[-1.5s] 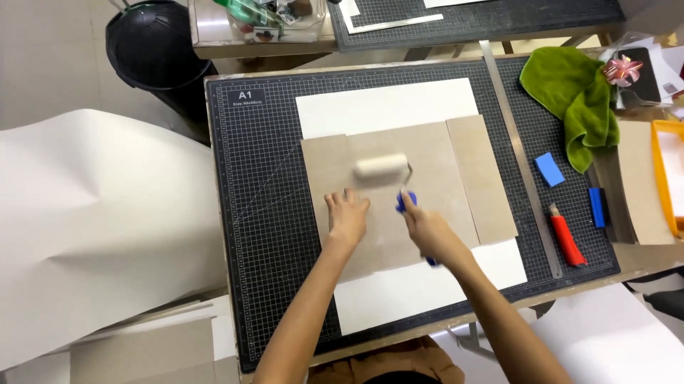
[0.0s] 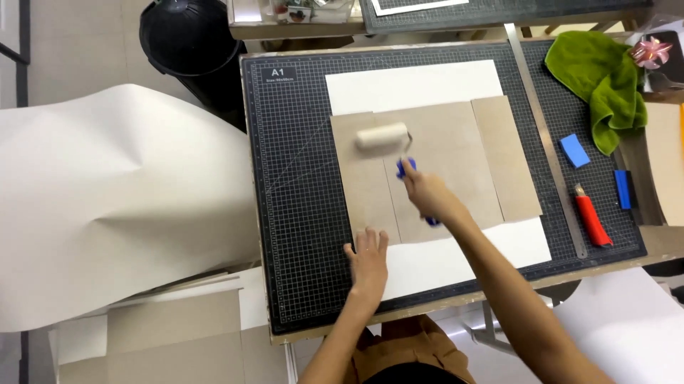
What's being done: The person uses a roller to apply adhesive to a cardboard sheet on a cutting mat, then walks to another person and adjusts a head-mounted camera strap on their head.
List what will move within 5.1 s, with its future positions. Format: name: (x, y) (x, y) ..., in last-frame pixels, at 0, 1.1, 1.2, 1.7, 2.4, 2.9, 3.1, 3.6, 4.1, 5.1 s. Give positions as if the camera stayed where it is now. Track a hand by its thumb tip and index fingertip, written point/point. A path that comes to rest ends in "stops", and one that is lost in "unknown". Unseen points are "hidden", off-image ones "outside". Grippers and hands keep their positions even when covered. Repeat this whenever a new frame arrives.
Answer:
paint roller with blue handle: (404, 156) (362, 158) (360, 137) (365, 133) (410, 256) (421, 251) (462, 274) outside outside (658, 131)
left hand: (373, 259)/(382, 235) (376, 260)/(380, 236) (374, 260)/(381, 235) (371, 256)/(381, 234) (365, 168)/(374, 165) (390, 183)/(402, 173) (395, 178)/(401, 177) (386, 183)/(403, 176) (478, 209)/(480, 196) (506, 207)/(507, 196)
right hand: (402, 183)/(398, 165) (381, 193)/(378, 175) (373, 170)/(370, 154) (366, 175)/(362, 150) (413, 325)/(408, 288) (404, 309)/(404, 276) (440, 340)/(437, 304) outside (582, 249)/(568, 228) (558, 197)/(548, 177)

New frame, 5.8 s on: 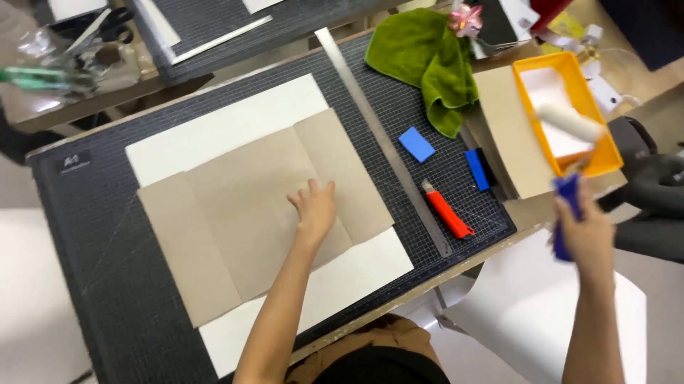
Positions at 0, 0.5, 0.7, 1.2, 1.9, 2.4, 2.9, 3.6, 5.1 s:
paint roller with blue handle: (575, 169) (522, 172) stops
narrow cardboard strip: (343, 176) (343, 176) (343, 176) (344, 173) (378, 148) (393, 146) (357, 202) (348, 173) (345, 175)
left hand: (323, 201)/(331, 187) (317, 244)/(321, 223) (311, 240)/(315, 220) (311, 245)/(313, 218) (338, 242)/(367, 199) (339, 251)/(321, 186) (278, 222)/(309, 168) (315, 187)/(306, 141) (311, 185)/(306, 142)
right hand: (558, 203)/(577, 177) (415, 170)/(412, 162) (376, 166)/(376, 164) (364, 165)/(364, 169) (390, 173)/(392, 182) (453, 155)/(459, 142) (427, 243)/(409, 192) (357, 242)/(375, 211) (359, 235)/(374, 210)

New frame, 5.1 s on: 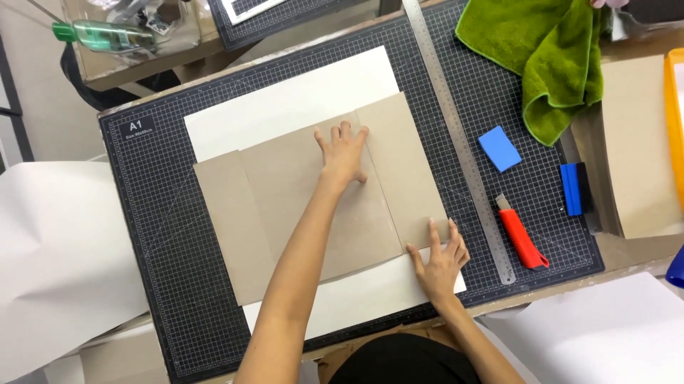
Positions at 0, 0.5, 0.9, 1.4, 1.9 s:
left hand: (364, 180)/(365, 130) (361, 179)/(365, 130) (352, 128)/(358, 105) stops

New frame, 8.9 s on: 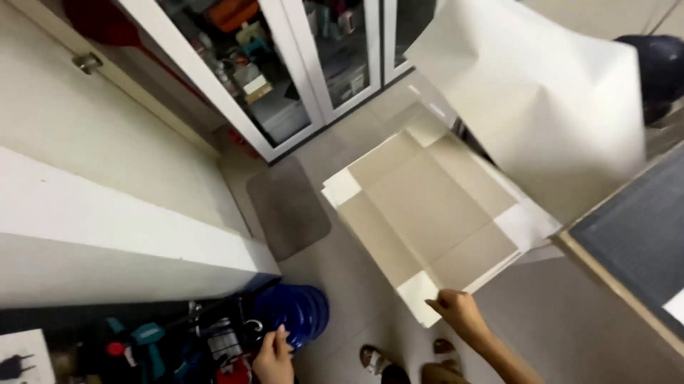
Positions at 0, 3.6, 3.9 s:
left hand: (285, 330)/(287, 332) outside outside
right hand: (429, 301)/(448, 312) outside outside

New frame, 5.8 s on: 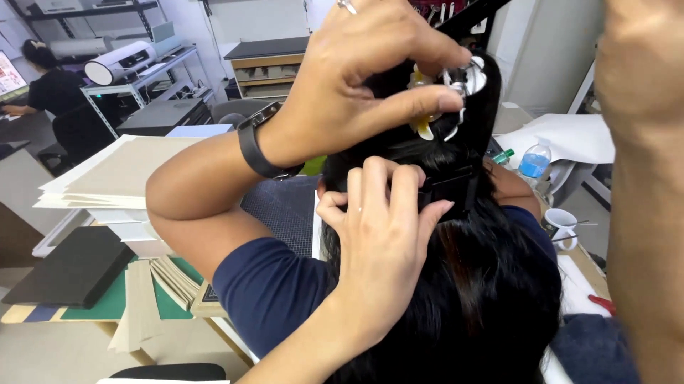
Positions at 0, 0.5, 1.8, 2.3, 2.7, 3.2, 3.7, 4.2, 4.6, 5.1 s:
left hand: (447, 205)/(417, 186) (466, 222)/(437, 201) (560, 230)/(543, 233) (490, 226)/(478, 201) (492, 214)/(494, 201) (483, 243)/(440, 222) (465, 252)/(424, 240) (461, 270)/(471, 241) (479, 277)/(486, 256) (488, 282)/(473, 284)

